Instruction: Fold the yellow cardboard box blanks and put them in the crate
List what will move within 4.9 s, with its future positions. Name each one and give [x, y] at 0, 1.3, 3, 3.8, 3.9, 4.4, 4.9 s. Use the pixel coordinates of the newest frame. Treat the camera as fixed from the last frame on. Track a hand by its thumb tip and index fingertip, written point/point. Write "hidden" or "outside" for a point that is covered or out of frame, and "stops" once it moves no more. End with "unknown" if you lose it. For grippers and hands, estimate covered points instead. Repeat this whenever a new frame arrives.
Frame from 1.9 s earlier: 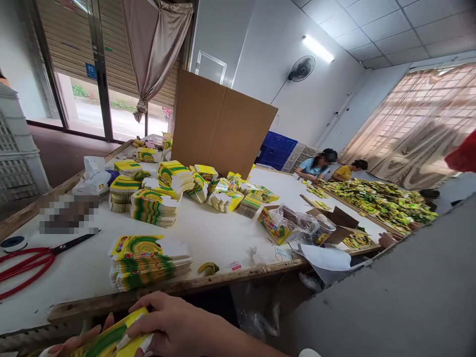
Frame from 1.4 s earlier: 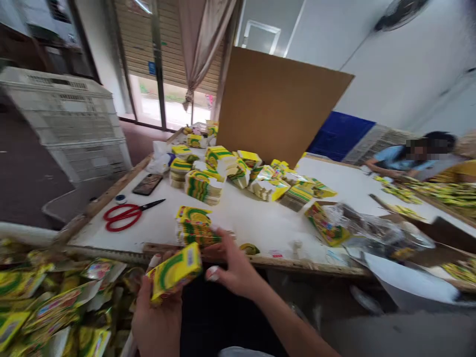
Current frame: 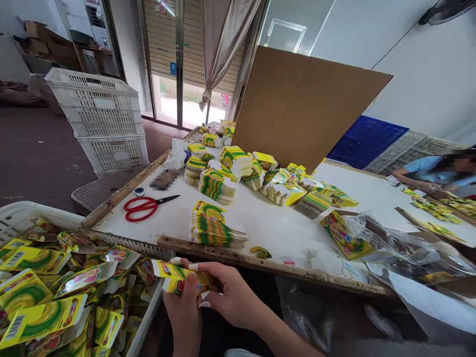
yellow cardboard box blank: [182, 279] [197, 260] [221, 264] [190, 271] [187, 272] [98, 315] [98, 315]
left hand: [191, 269]/[186, 267] [194, 263]/[195, 266] [221, 274]/[206, 253] [164, 269]/[170, 259] [137, 280]/[156, 263] [119, 289]/[152, 256] [163, 260]/[175, 255]
right hand: [199, 301]/[186, 271] [207, 268]/[198, 262] [234, 263]/[214, 251] [198, 279]/[203, 245] [198, 280]/[207, 236] [222, 227]/[219, 214] [223, 226]/[220, 210]

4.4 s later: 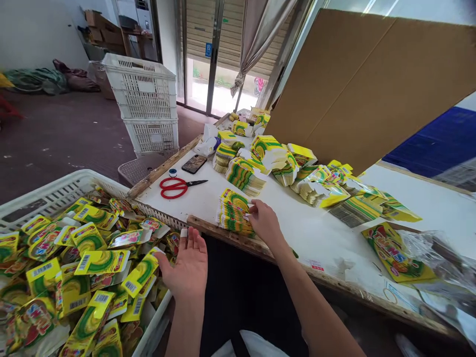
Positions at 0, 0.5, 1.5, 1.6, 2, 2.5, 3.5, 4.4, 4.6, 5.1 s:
yellow cardboard box blank: [237, 199] [238, 201] [210, 257] [218, 247] [236, 252] [254, 263] [247, 258] [88, 315] stops
yellow cardboard box blank: hidden hidden hidden hidden [239, 201] [239, 201] [239, 201] [237, 198] [223, 221] [214, 246]
left hand: [155, 253]/[182, 231] [192, 236]/[203, 235] [210, 243]/[207, 250] [210, 242]/[209, 245] [238, 265]/[216, 227] [257, 275]/[248, 246] [251, 269]/[241, 245] [207, 237]/[208, 234] [203, 245]/[211, 232] [195, 252]/[207, 239]
right hand: [247, 216]/[245, 204] [248, 215]/[247, 199] [232, 275]/[220, 271] [238, 264]/[229, 262] [261, 250]/[247, 259] [244, 253]/[240, 234] [258, 266]/[246, 260] [250, 215]/[250, 202] [240, 242]/[241, 223] [226, 264]/[225, 252]

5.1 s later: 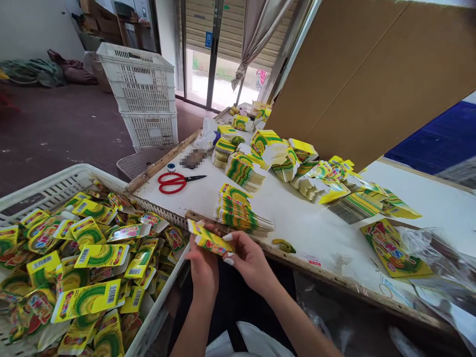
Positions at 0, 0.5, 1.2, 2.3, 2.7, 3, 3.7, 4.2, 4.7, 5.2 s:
yellow cardboard box blank: [211, 240] [236, 254] [249, 253] [154, 246] [29, 272] stops
yellow cardboard box blank: hidden hidden [237, 194] [237, 194] [236, 195] [236, 196] [197, 257] [234, 238] [254, 256] [250, 253]
left hand: [192, 246]/[205, 233] [247, 266]/[225, 227] [248, 265]/[245, 245] [181, 250]/[184, 231] [200, 231]/[200, 229] [209, 232]/[208, 228] [185, 248]/[207, 245] [215, 240]/[207, 230] [260, 272]/[249, 241] [251, 270]/[248, 248]
right hand: [223, 258]/[223, 246] [256, 254]/[242, 261] [241, 247]/[234, 225] [244, 226]/[249, 202] [250, 210]/[246, 197] [249, 209]/[245, 196] [223, 285]/[216, 264] [260, 242]/[245, 239] [259, 242]/[275, 212] [239, 254]/[236, 229]

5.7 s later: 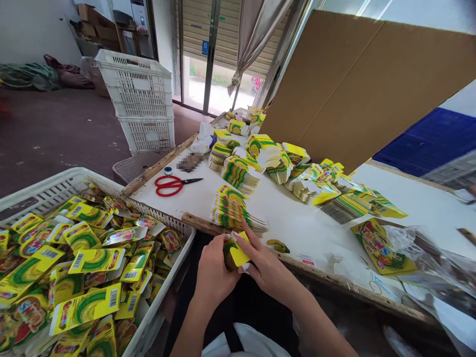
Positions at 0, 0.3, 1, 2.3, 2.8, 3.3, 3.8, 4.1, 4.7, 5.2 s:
yellow cardboard box blank: [237, 252] [241, 255] [89, 234] stops
yellow cardboard box blank: [234, 195] [234, 195] [233, 197] [210, 243] [241, 250] [248, 254] [243, 253] [246, 256] [238, 255] [233, 254]
left hand: [240, 263]/[234, 240] [243, 271]/[240, 246] [196, 229]/[204, 227] unknown
right hand: [248, 260]/[232, 234] [253, 266]/[236, 258] [247, 214]/[242, 200] [227, 263]/[220, 250] [252, 258]/[236, 266] [254, 233]/[265, 218] [252, 237]/[237, 233] [239, 252]/[233, 228] [251, 259]/[237, 232] [244, 260]/[237, 242]

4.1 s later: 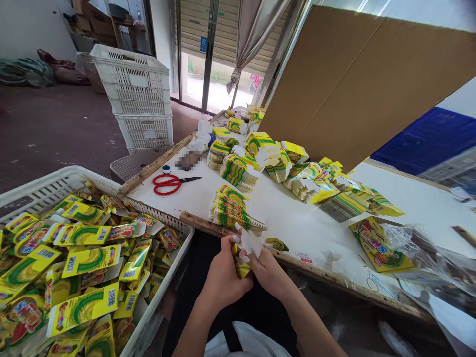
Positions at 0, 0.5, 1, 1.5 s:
yellow cardboard box blank: [244, 255] [236, 254] [231, 253] [118, 233]
left hand: [247, 273]/[240, 243] [238, 267]/[234, 243] [239, 271]/[231, 242] [174, 231]/[182, 223]
right hand: [237, 251]/[231, 227] [249, 258]/[235, 231] [242, 259]/[235, 241] [246, 210]/[243, 201]

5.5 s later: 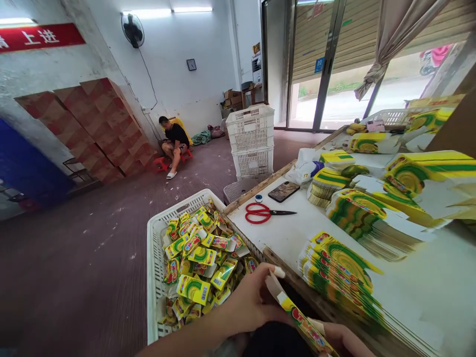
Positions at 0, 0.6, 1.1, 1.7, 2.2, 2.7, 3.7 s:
yellow cardboard box blank: [299, 317] [277, 346] [293, 330] [308, 340] [293, 323] [304, 331] [261, 267]
left hand: [298, 319]/[290, 286] outside/[293, 323] outside/[283, 293] outside/[298, 319] [286, 341]/[286, 303] [300, 354]/[303, 307] [262, 287]/[252, 250]

